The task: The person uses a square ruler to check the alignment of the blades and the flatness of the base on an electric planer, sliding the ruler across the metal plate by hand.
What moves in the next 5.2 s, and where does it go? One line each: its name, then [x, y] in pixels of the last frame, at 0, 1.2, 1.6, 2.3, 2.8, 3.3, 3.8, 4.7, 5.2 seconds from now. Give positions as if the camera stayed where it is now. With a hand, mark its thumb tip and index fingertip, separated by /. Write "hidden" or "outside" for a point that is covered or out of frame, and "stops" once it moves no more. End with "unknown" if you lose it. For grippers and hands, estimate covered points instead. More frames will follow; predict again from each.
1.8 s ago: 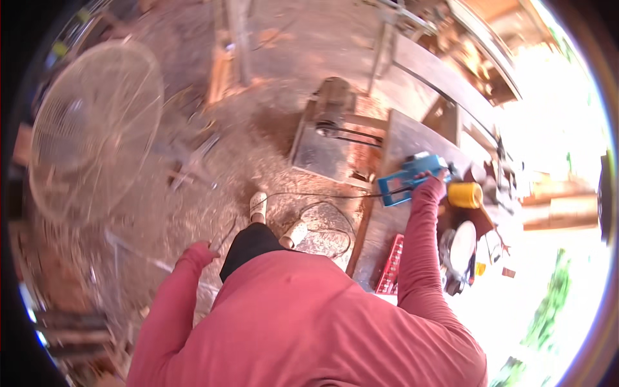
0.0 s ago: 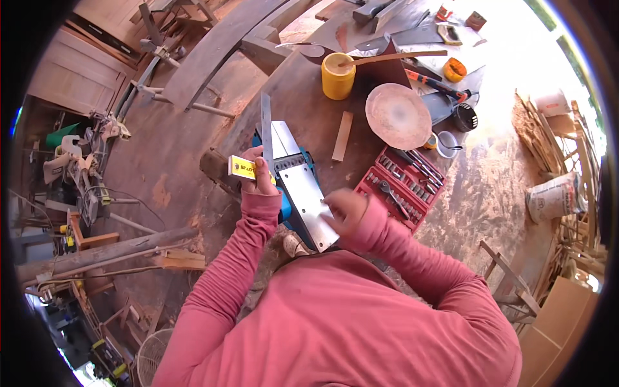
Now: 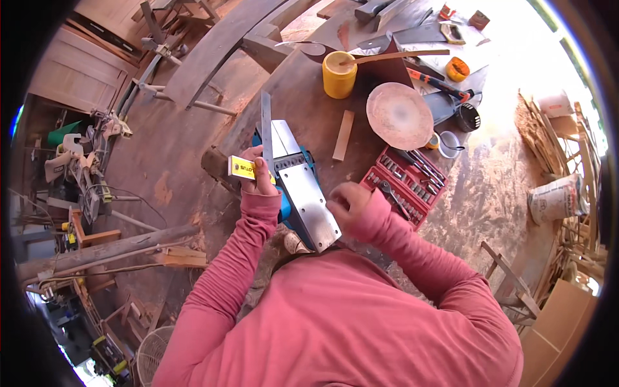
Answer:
blue electric planer: [293, 184] [282, 160] [284, 156] [277, 158] [275, 152] stops
try square with yellow handle: [265, 147] [266, 128] [260, 133] [260, 173] stops
left hand: [260, 157]/[262, 149] [241, 130]/[256, 120] [241, 141]/[255, 134] [249, 194]/[249, 190] [246, 196]/[248, 190] [254, 198]/[256, 192] [254, 201]/[257, 195] [253, 200]/[255, 180] [254, 204]/[255, 180]
right hand: [323, 211]/[329, 201] [286, 209]/[315, 188] [300, 125]/[307, 114] [300, 139]/[297, 130] [298, 139]/[297, 118] [294, 137]/[285, 118] [295, 139]/[282, 120] [292, 135]/[287, 116] [289, 136]/[285, 118]

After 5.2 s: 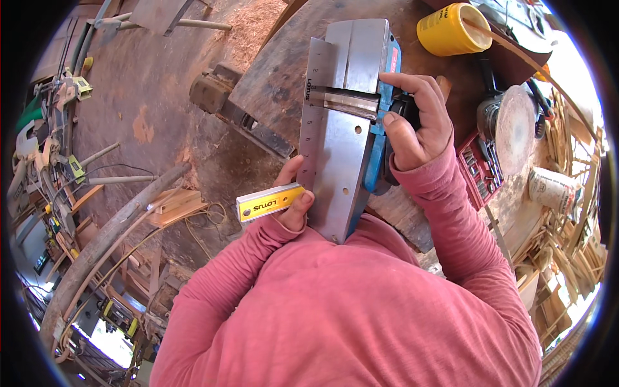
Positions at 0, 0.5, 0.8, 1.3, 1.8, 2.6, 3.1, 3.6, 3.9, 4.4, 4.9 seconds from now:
left hand: [310, 196]/[303, 151] [310, 197]/[302, 151] [312, 196]/[301, 150] [313, 195]/[302, 150] [309, 195]/[301, 154] [309, 195]/[300, 147] [309, 196]/[301, 153] [310, 196]/[300, 151] [307, 195]/[295, 153] [313, 204]/[302, 155] [322, 209]/[317, 173]

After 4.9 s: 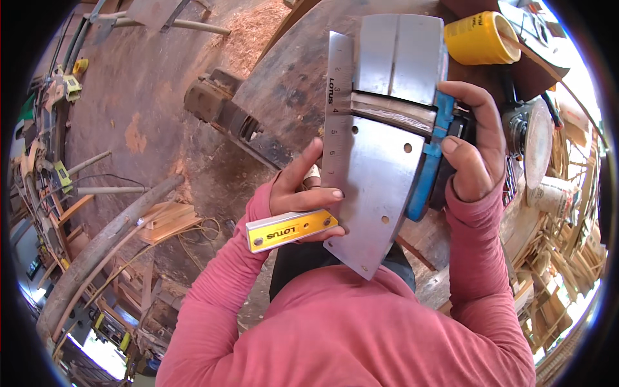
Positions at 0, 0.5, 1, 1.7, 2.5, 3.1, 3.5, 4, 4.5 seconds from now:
try square with yellow handle: [336, 150] [277, 79] [284, 79] [278, 80] [275, 81] [285, 79] [273, 78] [277, 122] [297, 156]
left hand: [342, 233]/[342, 192] [343, 93]/[312, 83] [357, 104]/[317, 86] [356, 103]/[316, 84] [368, 103]/[320, 82] [403, 114]/[339, 79] [343, 103]/[332, 84] [248, 180]/[274, 150] [294, 245]/[292, 179]
right hand: [454, 147]/[444, 91] [455, 139]/[444, 86] [453, 137]/[444, 85] [452, 137]/[445, 85] [450, 139]/[443, 89] [456, 133]/[445, 85] [460, 132]/[450, 84] [464, 128]/[454, 82] [454, 125]/[420, 104]

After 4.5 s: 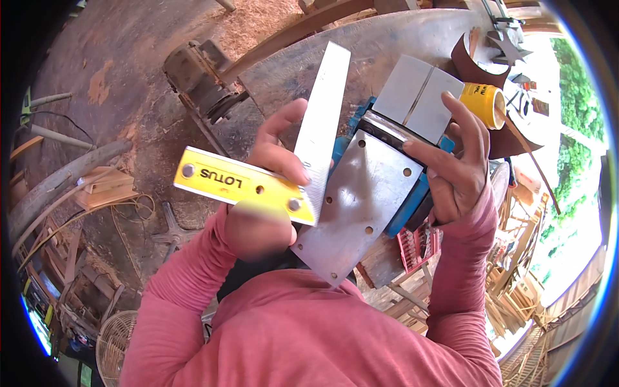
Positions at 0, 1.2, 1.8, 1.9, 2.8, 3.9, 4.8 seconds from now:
try square with yellow handle: [314, 155] [368, 174] [364, 181] stops
left hand: [293, 244]/[298, 177] [342, 267]/[357, 251] [339, 273]/[355, 258] unknown
right hand: [440, 166]/[420, 142] [431, 165]/[439, 126] [430, 165]/[438, 123] [430, 165]/[438, 123] [429, 169]/[434, 129] stops

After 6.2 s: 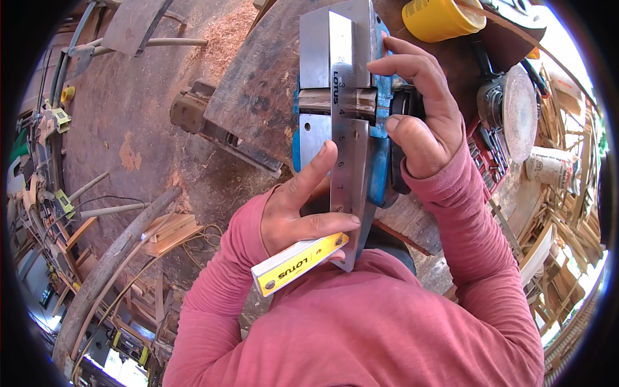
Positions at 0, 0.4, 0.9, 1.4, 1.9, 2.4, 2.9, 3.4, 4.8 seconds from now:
try square with yellow handle: [341, 158] [340, 157] [342, 156] [334, 156] [326, 155] [319, 155] [295, 145] stops
right hand: [404, 122]/[382, 69] [403, 121]/[382, 70] [400, 117]/[382, 69] [398, 116]/[383, 69] [396, 113]/[382, 69] [398, 107]/[381, 74] [419, 123]/[392, 68] [423, 118]/[395, 63] [420, 126]/[393, 68]

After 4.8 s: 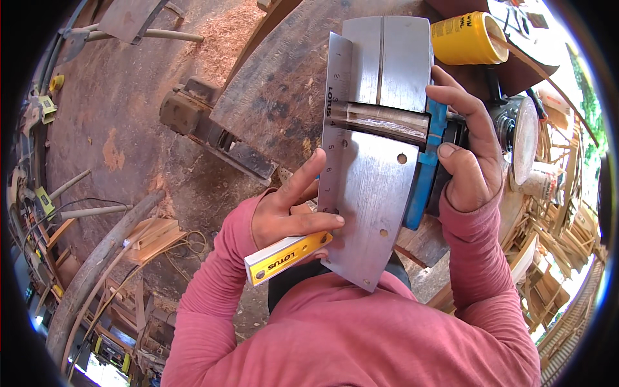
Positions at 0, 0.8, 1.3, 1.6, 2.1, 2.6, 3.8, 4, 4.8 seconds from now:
blue electric planer: [382, 145] [382, 145] [382, 145] [382, 145] [382, 145] [382, 145] [377, 151] [374, 149] [377, 159]
try square with yellow handle: [330, 163] [330, 162] [330, 161] [330, 160] [330, 160] [331, 160] [254, 81] stops
left hand: [326, 241]/[344, 224] [327, 241]/[348, 222] [329, 241]/[346, 221] [329, 239]/[345, 219] [328, 240]/[346, 219] [328, 242]/[346, 220] [295, 130]/[300, 103] [332, 131]/[326, 110] [346, 152]/[333, 108]
right hand: [453, 153]/[434, 93] [453, 150]/[435, 93] [452, 148]/[435, 93] [453, 147]/[434, 93] [452, 148]/[434, 92] [451, 147]/[433, 93] [440, 142]/[427, 98] [437, 139]/[424, 94] [438, 179]/[433, 130]

